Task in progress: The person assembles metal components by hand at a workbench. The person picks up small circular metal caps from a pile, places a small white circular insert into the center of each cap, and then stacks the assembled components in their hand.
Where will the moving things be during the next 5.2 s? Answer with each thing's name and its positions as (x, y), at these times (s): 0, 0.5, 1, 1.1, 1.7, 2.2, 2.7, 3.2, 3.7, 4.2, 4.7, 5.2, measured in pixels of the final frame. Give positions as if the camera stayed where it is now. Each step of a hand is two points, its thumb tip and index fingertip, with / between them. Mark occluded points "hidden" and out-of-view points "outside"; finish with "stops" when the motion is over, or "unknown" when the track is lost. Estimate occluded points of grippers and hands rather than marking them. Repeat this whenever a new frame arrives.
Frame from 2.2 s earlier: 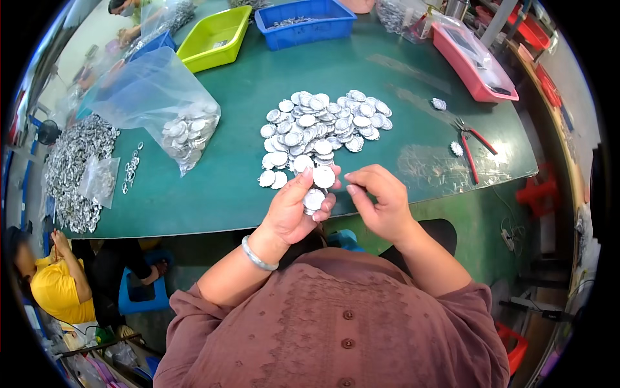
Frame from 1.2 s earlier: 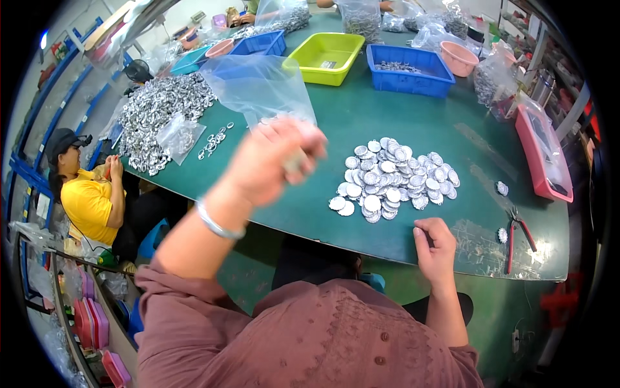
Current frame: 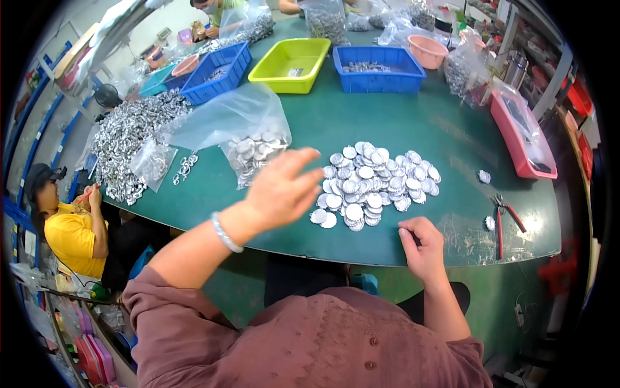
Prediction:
round silver metal cap: hidden hidden hidden hidden hidden hidden hidden (370, 175) (367, 168) (363, 177) (364, 175) (356, 171)
left hand: (314, 190)/(324, 171) (370, 221)/(368, 177) (377, 248)/(386, 190) (379, 248)/(388, 190) (381, 234)/(380, 182) (363, 213)/(371, 176) (343, 159)/(348, 151) (342, 161)/(345, 154) (356, 179)/(360, 173) (355, 179)/(362, 179) (353, 175)/(362, 169) (345, 160)/(366, 162)
right hand: (404, 232)/(404, 228) (404, 231)/(404, 227) (384, 242)/(383, 220) (386, 240)/(384, 222) (383, 232)/(370, 212) (395, 222)/(393, 216) (381, 239)/(383, 220) (372, 184)/(375, 175) (378, 172)/(377, 168) (373, 180)/(370, 176) (374, 181)/(371, 177) (365, 183)/(364, 175)

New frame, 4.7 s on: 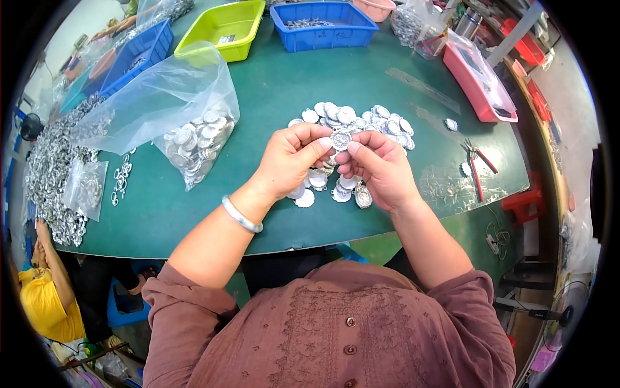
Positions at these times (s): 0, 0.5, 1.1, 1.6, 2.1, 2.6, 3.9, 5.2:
round silver metal cap: (340, 140) (330, 137) (320, 137) (318, 141) (316, 146) hidden (314, 150) hidden
round silver metal cap: hidden hidden (354, 156) (353, 158) (355, 159) (339, 147) (322, 144) (340, 148)
left hand: (327, 142)/(335, 134) (315, 126)/(338, 125) (308, 123)/(332, 129) (311, 128)/(330, 133) (312, 132)/(328, 134) (330, 150)/(338, 141) (310, 131)/(334, 133) (331, 145)/(334, 147)
right hand: (354, 145)/(348, 141) (344, 150)/(342, 141) (373, 154)/(371, 141) (363, 167)/(360, 150) (363, 167)/(362, 155) (346, 157)/(350, 147) (359, 153)/(357, 135) (351, 156)/(351, 136)

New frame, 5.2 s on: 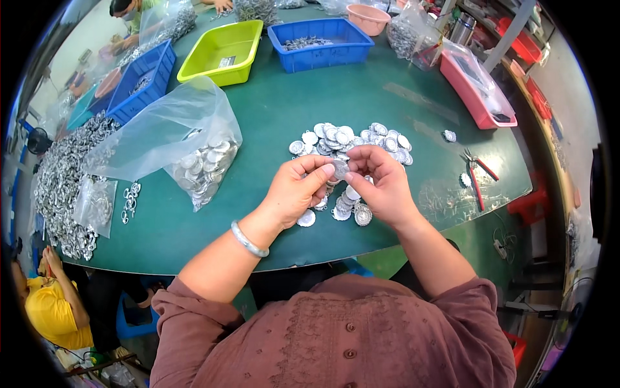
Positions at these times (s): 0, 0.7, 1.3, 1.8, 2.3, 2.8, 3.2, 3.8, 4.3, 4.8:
round silver metal cap: (338, 169) (319, 165) (331, 164) (316, 170) hidden hidden hidden hidden hidden hidden
round silver metal cap: hidden hidden hidden (352, 171) (349, 170) (333, 165) (336, 168) (332, 165) hidden hidden
left hand: (330, 166)/(333, 167) (315, 160)/(324, 161) (317, 155)/(330, 165) (302, 148)/(318, 161) (324, 166)/(333, 172) (316, 155)/(340, 172) (320, 162)/(339, 173) (315, 152)/(339, 158) (308, 154)/(318, 148) (328, 168)/(335, 168)
right hand: (350, 176)/(349, 156) (330, 166)/(324, 157) (341, 163)/(338, 160) (371, 193)/(362, 180) (361, 179)/(354, 172) (350, 158)/(344, 141) (350, 170)/(346, 161) (344, 167)/(342, 162) (360, 181)/(359, 165) (353, 185)/(348, 164)

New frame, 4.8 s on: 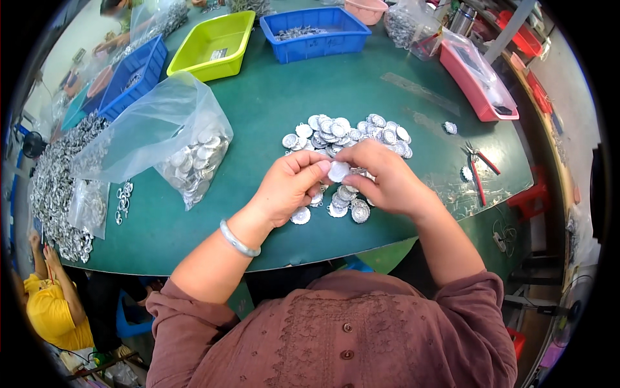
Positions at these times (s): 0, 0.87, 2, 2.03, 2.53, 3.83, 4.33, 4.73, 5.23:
round silver metal cap: (339, 172) (333, 157) hidden hidden hidden hidden hidden hidden hidden
round silver metal cap: hidden hidden hidden hidden (343, 126) (306, 153) (303, 157) hidden hidden
left hand: (323, 162)/(330, 162) (321, 160)/(324, 157) (287, 134)/(298, 151) (288, 136)/(298, 149) (294, 143)/(304, 140) (293, 138)/(323, 149) (288, 133)/(328, 145) (299, 145)/(305, 131) (307, 145)/(319, 153)
right hand: (350, 179)/(344, 158) (347, 164)/(340, 156) (353, 149)/(348, 142) (357, 146)/(353, 139) (345, 132)/(342, 115) (322, 172)/(316, 163) (540, 115)/(501, 80) (356, 127)/(350, 115) (354, 120)/(354, 120)

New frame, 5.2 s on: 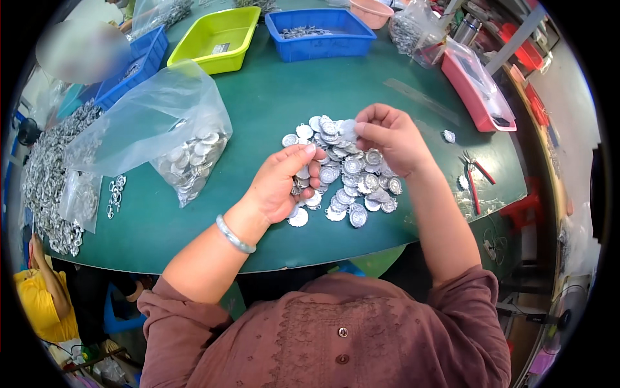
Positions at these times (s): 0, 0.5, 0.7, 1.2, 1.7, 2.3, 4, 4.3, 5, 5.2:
round silver metal cap: (349, 129) (326, 155) (331, 154) (320, 165) hidden hidden hidden hidden hidden hidden
stack of silver metal caps: (300, 180) (307, 183) (309, 183) (307, 183) (296, 171) (295, 175) (306, 174) (303, 175) (280, 185) (125, 99)
left hand: (310, 147)/(321, 155) (314, 152)/(323, 159) (315, 153)/(326, 155) (311, 148)/(322, 162) (301, 147)/(308, 142) (305, 141)/(315, 146) (296, 133)/(335, 150) (297, 141)/(329, 149) (310, 198)/(315, 177) (155, 106)/(158, 87)
right hand: (358, 125)/(358, 124) (340, 164)/(340, 159) (347, 165)/(348, 159) (339, 171)/(337, 164) (339, 136)/(336, 122) (339, 125)/(341, 122) (576, 291)/(535, 305) unknown

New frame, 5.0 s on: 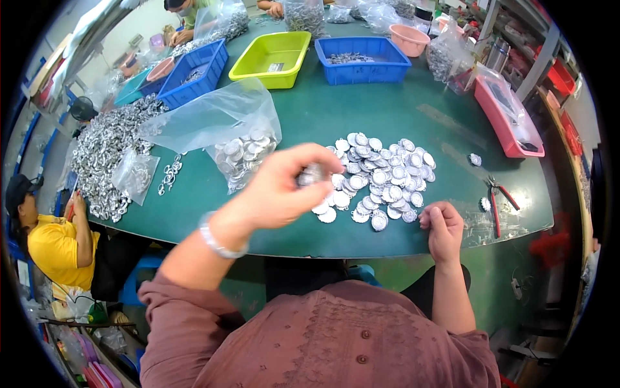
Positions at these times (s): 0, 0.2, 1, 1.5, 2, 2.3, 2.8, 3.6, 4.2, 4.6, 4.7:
stack of silver metal caps: (311, 176) (205, 95) (201, 133) hidden hidden hidden hidden hidden hidden hidden hidden
left hand: (333, 189)/(339, 173) (226, 104)/(229, 92) (195, 145)/(202, 142) (232, 108)/(225, 76) (259, 128)/(262, 112) (341, 212)/(349, 173) (369, 217)/(373, 178) (370, 212)/(372, 175) (322, 217)/(316, 194) (323, 212)/(320, 195) (325, 213)/(322, 195)
right hand: (432, 208)/(427, 210) (425, 211)/(420, 212) (425, 211)/(420, 212) (424, 211)/(420, 212) (423, 214)/(419, 215) (420, 215)/(417, 215) (419, 217)/(416, 217) (419, 217)/(416, 218) (389, 229)/(391, 216) (378, 218)/(378, 209) (379, 217)/(380, 207)

